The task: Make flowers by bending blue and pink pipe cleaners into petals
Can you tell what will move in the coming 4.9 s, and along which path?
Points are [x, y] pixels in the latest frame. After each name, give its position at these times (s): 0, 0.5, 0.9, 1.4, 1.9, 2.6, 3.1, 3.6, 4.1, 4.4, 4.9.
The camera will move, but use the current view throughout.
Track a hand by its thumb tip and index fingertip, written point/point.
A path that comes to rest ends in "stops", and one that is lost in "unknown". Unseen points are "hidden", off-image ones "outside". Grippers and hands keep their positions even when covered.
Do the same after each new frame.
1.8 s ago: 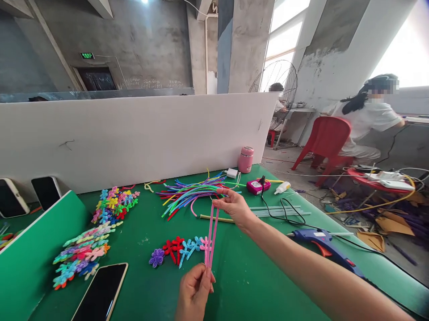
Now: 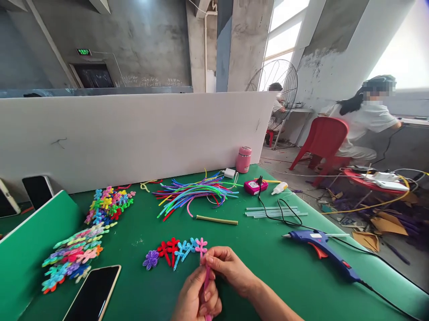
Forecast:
pink pipe cleaner: [206, 284] [205, 292] [192, 285] outside outside outside outside [208, 320] [203, 301] [206, 297] [202, 292]
left hand: [206, 262]/[213, 279] [211, 265]/[215, 278] [187, 240]/[189, 248] [206, 273]/[208, 291] [223, 309]/outside [212, 315]/outside [231, 312]/outside [228, 307]/outside [200, 249]/[203, 251] [200, 254]/[204, 254] [206, 263]/[209, 263]
right hand: [207, 258]/[202, 266] [207, 255]/[205, 264] [209, 252]/[202, 250] [217, 276]/[203, 264] [227, 317]/[222, 309] [233, 307]/[234, 319] outside [231, 300]/[234, 317] [205, 260]/[208, 262] [197, 274]/[204, 271] [210, 279]/[210, 264]

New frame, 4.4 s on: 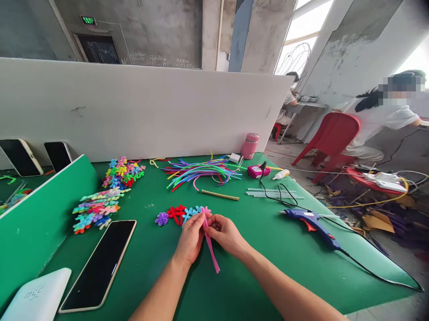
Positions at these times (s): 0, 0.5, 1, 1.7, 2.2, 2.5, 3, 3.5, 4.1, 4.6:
pink pipe cleaner: [210, 244] [206, 241] [205, 240] [209, 236] [215, 234] [218, 245] [209, 248] [211, 252] [210, 249] [212, 244]
left hand: [207, 213]/[210, 215] [211, 220]/[214, 221] [211, 218]/[214, 221] [213, 219]/[216, 222] [216, 219]/[215, 230] [217, 221]/[216, 231] [216, 218]/[216, 228] [217, 220]/[216, 229] [217, 220]/[215, 232] [216, 219]/[215, 229]
right hand: [203, 228]/[208, 228] [214, 232]/[213, 223] [216, 231]/[211, 222] [215, 226]/[209, 217] [219, 219]/[215, 208] [219, 221]/[217, 208] [219, 224]/[214, 210] [220, 222]/[215, 211] stops

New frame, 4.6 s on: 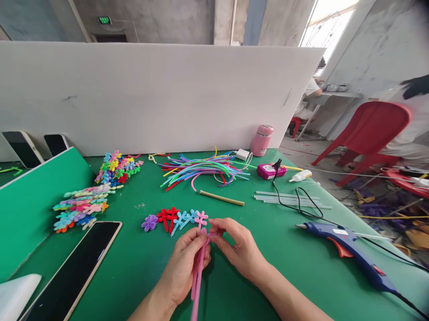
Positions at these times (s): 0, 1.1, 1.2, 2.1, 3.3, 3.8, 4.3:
pink pipe cleaner: [200, 267] [204, 268] [204, 268] [198, 272] [195, 273] [191, 272] [212, 251]
left hand: [209, 232]/[206, 244] [209, 235]/[208, 252] [210, 235]/[208, 251] [210, 234]/[206, 248] [210, 233]/[207, 246] [210, 232]/[208, 247] [217, 248]/[219, 265]
right hand: [213, 237]/[206, 224] [215, 229]/[215, 221] [215, 228]/[215, 222] [213, 235]/[211, 217] [213, 240]/[203, 225] [214, 241]/[202, 228] [218, 246]/[209, 225]

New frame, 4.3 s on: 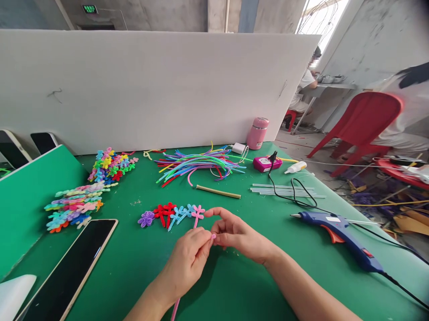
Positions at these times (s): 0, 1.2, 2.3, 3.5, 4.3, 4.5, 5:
pink pipe cleaner: [208, 243] [205, 241] [213, 254] [209, 243] [212, 230] [216, 230] [217, 236]
left hand: [212, 240]/[215, 256] [210, 234]/[210, 249] [205, 227]/[209, 239] [202, 229]/[200, 223] [209, 236]/[210, 244] [201, 226]/[200, 238] [195, 217]/[190, 231]
right hand: [213, 238]/[205, 218] [211, 234]/[216, 242] [210, 224]/[208, 231] [205, 237]/[204, 240] [218, 211]/[221, 223] [220, 211]/[226, 224] [219, 216]/[226, 226]

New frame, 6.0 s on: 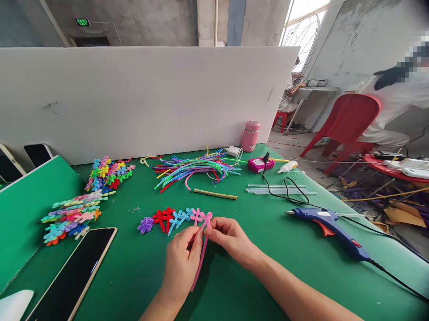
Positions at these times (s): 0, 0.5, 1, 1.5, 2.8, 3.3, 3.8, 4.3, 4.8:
pink pipe cleaner: [204, 243] [225, 236] [215, 253] [211, 253] [208, 245] [203, 249] [202, 235] [196, 248] [193, 249]
left hand: [203, 234]/[208, 236] [212, 239]/[217, 247] [215, 238]/[215, 251] [210, 231]/[208, 246] [202, 226]/[203, 239] [202, 227]/[200, 245] [202, 226]/[202, 242] [204, 228]/[203, 239] [201, 226]/[202, 239]
right hand: [207, 229]/[211, 236] [218, 214]/[230, 223] [208, 225]/[215, 234] [208, 227]/[211, 233] [202, 236]/[209, 243] [206, 223]/[210, 235] [205, 225]/[205, 232] [208, 229]/[205, 229] [206, 233]/[201, 232]

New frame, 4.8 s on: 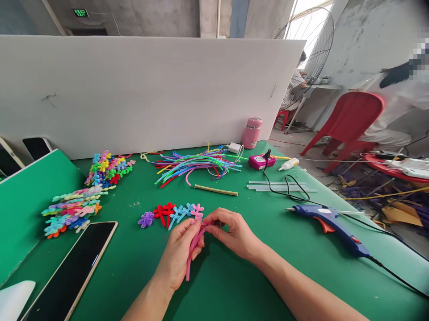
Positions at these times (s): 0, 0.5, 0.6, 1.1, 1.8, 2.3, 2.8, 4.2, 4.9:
pink pipe cleaner: [194, 243] [203, 227] [203, 228] [205, 226] [192, 244] [195, 246] [200, 230] [207, 229] [196, 249]
left hand: [202, 221]/[203, 233] [205, 222]/[201, 238] [207, 223]/[202, 239] [209, 227]/[205, 242] [202, 221]/[201, 234] [205, 223]/[204, 238] [204, 222]/[200, 238] [208, 232]/[211, 245] [208, 225]/[205, 240]
right hand: [208, 228]/[202, 226] [210, 218]/[206, 220] [209, 220]/[207, 224] [209, 226]/[213, 233] [208, 231]/[202, 222] [209, 227]/[203, 228] [214, 216]/[211, 219] [213, 231]/[214, 237] [212, 232]/[207, 233]

